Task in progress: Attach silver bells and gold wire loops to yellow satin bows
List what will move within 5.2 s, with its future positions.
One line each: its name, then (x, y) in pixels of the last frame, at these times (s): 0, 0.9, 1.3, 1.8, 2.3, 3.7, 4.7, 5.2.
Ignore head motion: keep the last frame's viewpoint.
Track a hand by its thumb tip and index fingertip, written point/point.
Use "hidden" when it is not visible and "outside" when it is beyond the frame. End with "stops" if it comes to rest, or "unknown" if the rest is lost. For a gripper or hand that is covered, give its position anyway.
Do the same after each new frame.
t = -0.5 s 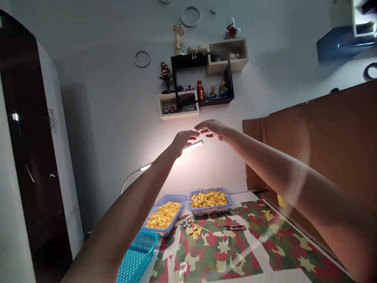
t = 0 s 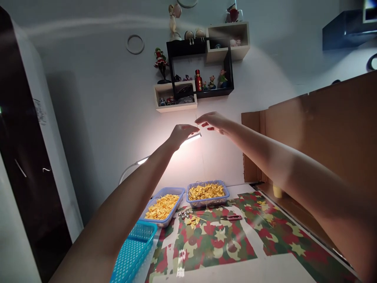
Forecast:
needle with thin yellow thread: (201, 145) (202, 150) (206, 149) (210, 149) (219, 160) (224, 142) (240, 149) (227, 147)
left hand: (199, 129)/(198, 131) (200, 138)/(199, 141) (198, 139)/(198, 141) (192, 147)/(189, 152) (197, 196)/(191, 205) (186, 221)/(186, 221) (249, 171)/(246, 182) (239, 197)/(239, 208)
right hand: (195, 121)/(196, 123) (196, 126)/(197, 126) (196, 128)/(198, 129) (206, 130)/(208, 131) (216, 130)/(218, 130) (226, 127)/(226, 128) (224, 130)/(224, 132) (224, 129)/(225, 131)

